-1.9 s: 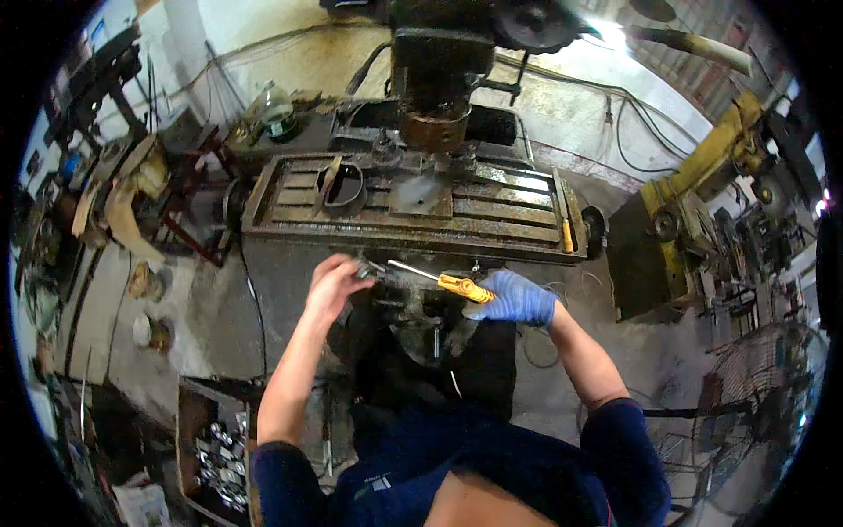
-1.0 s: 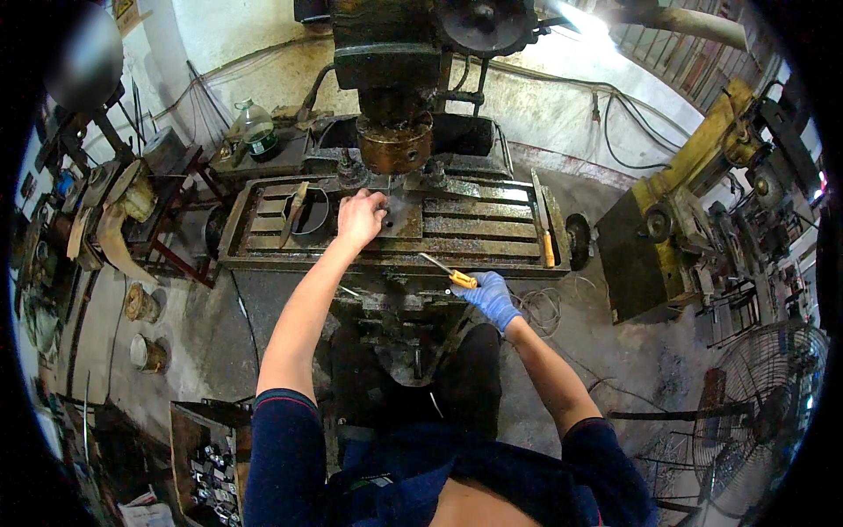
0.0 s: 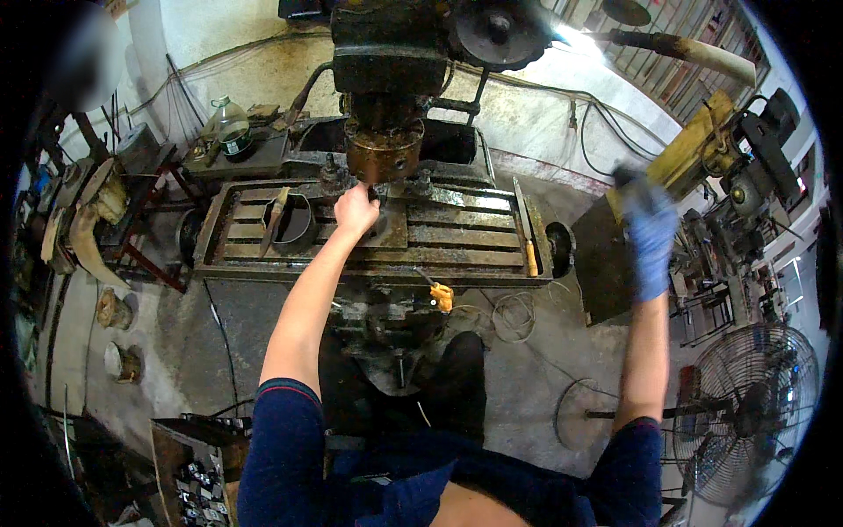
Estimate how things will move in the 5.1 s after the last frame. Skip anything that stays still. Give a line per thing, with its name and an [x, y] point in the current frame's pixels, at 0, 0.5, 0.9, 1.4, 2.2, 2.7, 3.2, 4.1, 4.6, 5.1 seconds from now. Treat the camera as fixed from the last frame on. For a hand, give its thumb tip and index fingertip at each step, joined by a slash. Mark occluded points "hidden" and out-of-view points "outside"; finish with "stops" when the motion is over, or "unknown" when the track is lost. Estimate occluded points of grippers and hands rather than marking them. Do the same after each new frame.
long machine feed lever: [682, 49] [661, 131] [637, 157] [625, 173] [605, 188] [602, 189] [625, 165] [680, 119] [691, 122] [707, 98]
left hand: [376, 201]/[368, 188] [381, 201]/[369, 198] [381, 200]/[368, 199] [365, 218]/[367, 204] [325, 258]/[328, 245] [268, 285]/[269, 269] [157, 436]/[152, 429] [187, 451]/[184, 454] stops
right hand: [626, 192]/[626, 177] [732, 199]/[711, 163] [699, 229]/[668, 199] [683, 247]/[653, 218] [651, 254]/[618, 239] [648, 248]/[620, 232] [674, 215]/[669, 183] [711, 137]/[721, 116] [721, 155]/[735, 133] [463, 310]/[470, 301]

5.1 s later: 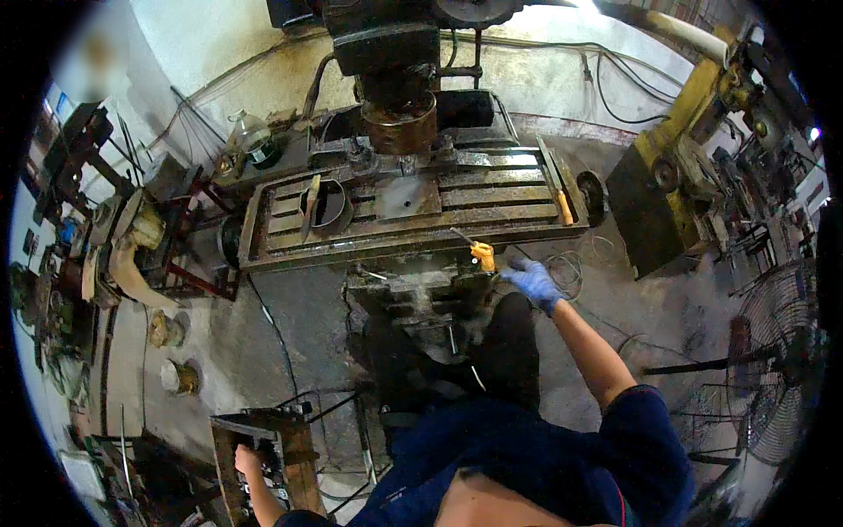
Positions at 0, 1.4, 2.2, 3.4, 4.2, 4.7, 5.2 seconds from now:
yellow air blow gun: [482, 256] [456, 213] [485, 239] [479, 255] stops
long machine feed lever: [665, 25] [665, 25] [665, 25] outside [620, 72] stops
small metal block: hidden [334, 307] [398, 190] [406, 163] stops
left hand: [254, 452]/[246, 450] [322, 297]/[322, 295] [401, 194]/[393, 190] [401, 177]/[389, 171] [405, 175]/[391, 175] [329, 206]/[315, 186] [301, 229]/[298, 217]
right hand: [502, 269]/[508, 260] [461, 230]/[484, 226] [476, 252]/[481, 243] unknown

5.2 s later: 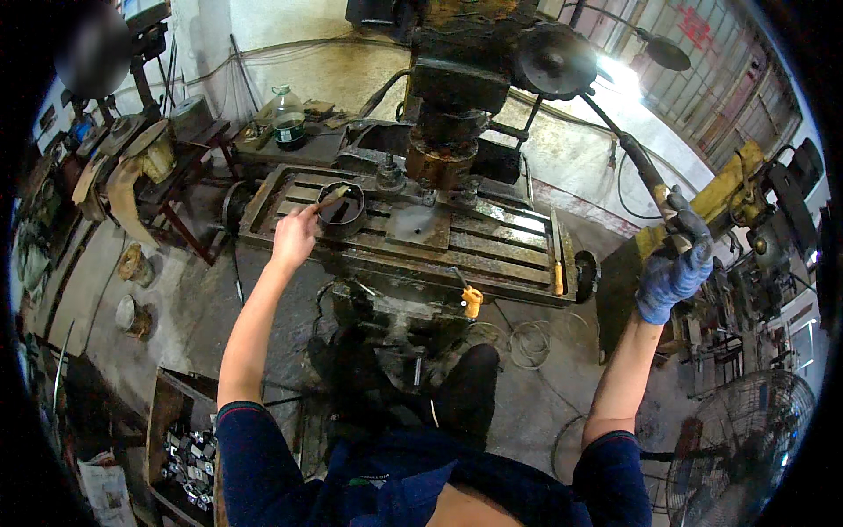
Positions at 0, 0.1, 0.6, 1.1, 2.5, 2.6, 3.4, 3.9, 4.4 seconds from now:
long machine feed lever: [653, 182] [654, 183] [651, 183] [653, 181] [644, 182] [644, 185] [629, 199] [620, 204] [641, 208]
wooden-handled oil brush: [324, 202] [327, 203] [323, 203] [324, 209] [401, 196] [404, 197] [341, 190] [340, 206] [340, 207]
left hand: [314, 219]/[315, 207] [314, 220]/[316, 208] [311, 219]/[312, 209] [309, 222]/[313, 214] [394, 198]/[395, 196] [397, 198]/[397, 195] [332, 204]/[332, 196] [336, 223]/[328, 208] [181, 309]/[179, 303]
right hand: [704, 238]/[679, 211] [704, 242]/[680, 213] [703, 245]/[678, 216] [701, 242]/[681, 215] [698, 252]/[671, 227] [697, 253]/[670, 228] [678, 264]/[645, 253] [659, 274]/[632, 264] [684, 256]/[671, 236]

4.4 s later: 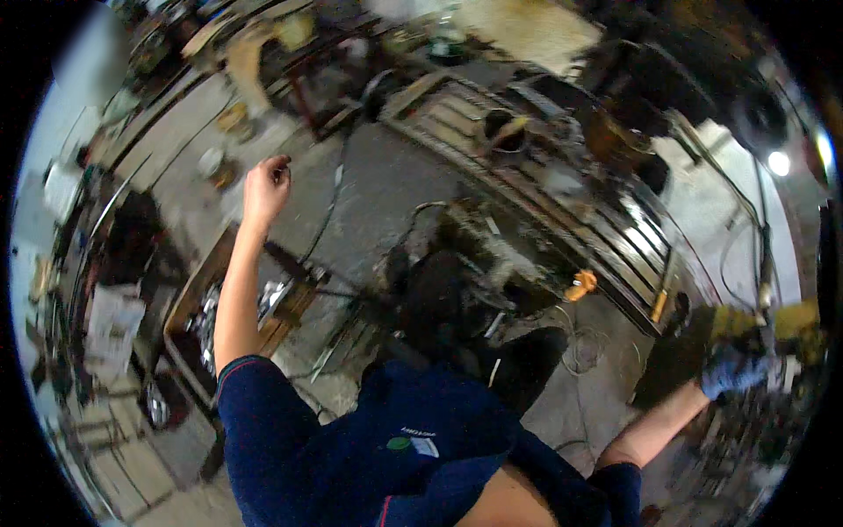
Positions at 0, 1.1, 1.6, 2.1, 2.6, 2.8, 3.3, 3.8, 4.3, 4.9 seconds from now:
yellow air blow gun: [582, 283] [582, 283] [582, 283] [580, 279] [611, 252] [599, 211] [569, 293] [583, 308] [610, 262] [582, 279]
small metal block: hidden hidden hidden [219, 241] [365, 174] [380, 190] [476, 227] [522, 240] [561, 183] [570, 170]
left hand: [286, 168]/[285, 162] [273, 281]/[265, 278] [270, 264]/[266, 267] [209, 233]/[216, 229] [357, 170]/[366, 161] [369, 178]/[379, 173] [474, 229]/[482, 219] [521, 250]/[530, 235] [556, 189]/[559, 181] [567, 175]/[570, 168]

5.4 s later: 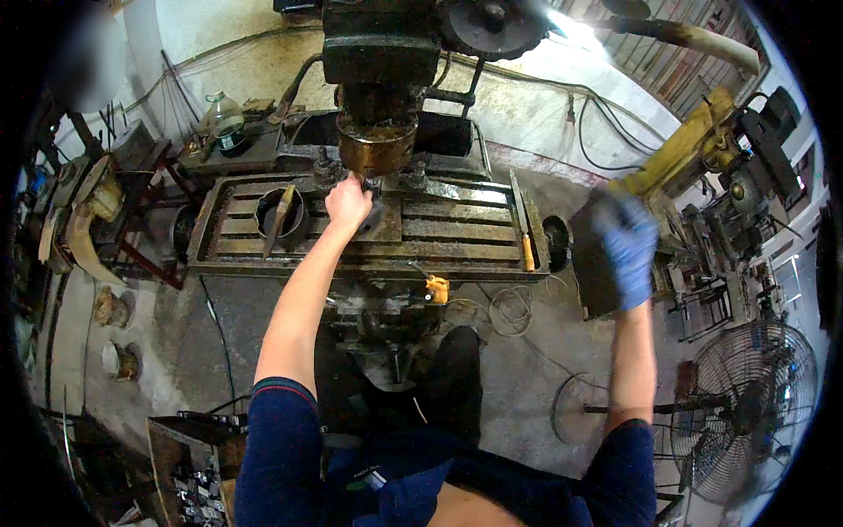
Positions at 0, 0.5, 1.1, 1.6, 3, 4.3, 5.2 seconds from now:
long machine feed lever: [685, 36] [660, 116] [628, 141] [626, 158] [601, 182] [655, 118] [693, 59]
small metal block: hidden hidden hidden hidden hidden [152, 389] [203, 325]
left hand: [368, 194]/[357, 184] [368, 194]/[353, 192] [368, 193]/[354, 191] [363, 201]/[355, 195] [203, 459]/[194, 452] [145, 399]/[141, 385] [198, 329]/[197, 316]
right hand: [604, 211]/[605, 195] [740, 179]/[717, 148] [700, 207]/[672, 205] [683, 218]/[651, 211] [633, 203]/[639, 192] [707, 151]/[705, 144] [428, 294]/[432, 294]

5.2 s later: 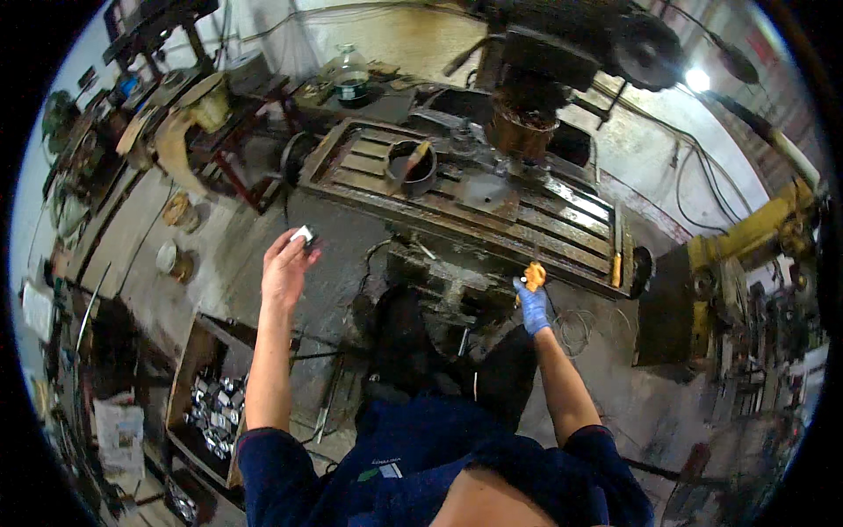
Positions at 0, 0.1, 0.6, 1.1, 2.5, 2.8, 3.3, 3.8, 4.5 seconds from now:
yellow air blow gun: [533, 275] [536, 275] [527, 230] [522, 252] [532, 275] stops
long machine feed lever: [767, 133] [767, 133] [767, 133] [767, 133] [767, 133] [767, 133] [767, 133] [750, 159] [721, 188]
small metal block: [304, 238] [303, 245] [302, 248] [311, 256] [477, 185] [492, 176] stops
left hand: [299, 240]/[300, 230] [299, 241]/[302, 235] [293, 244]/[291, 241] [314, 256]/[315, 246] [476, 192]/[476, 184] [490, 181]/[491, 174] [490, 172]/[482, 161] stops
right hand: [514, 283]/[518, 284] [522, 280]/[529, 279] [521, 252]/[541, 252] [511, 277]/[533, 282] [537, 297]/[544, 300] [565, 321]/[570, 317] [677, 247]/[681, 237] [805, 241]/[791, 204] [752, 269]/[731, 252]

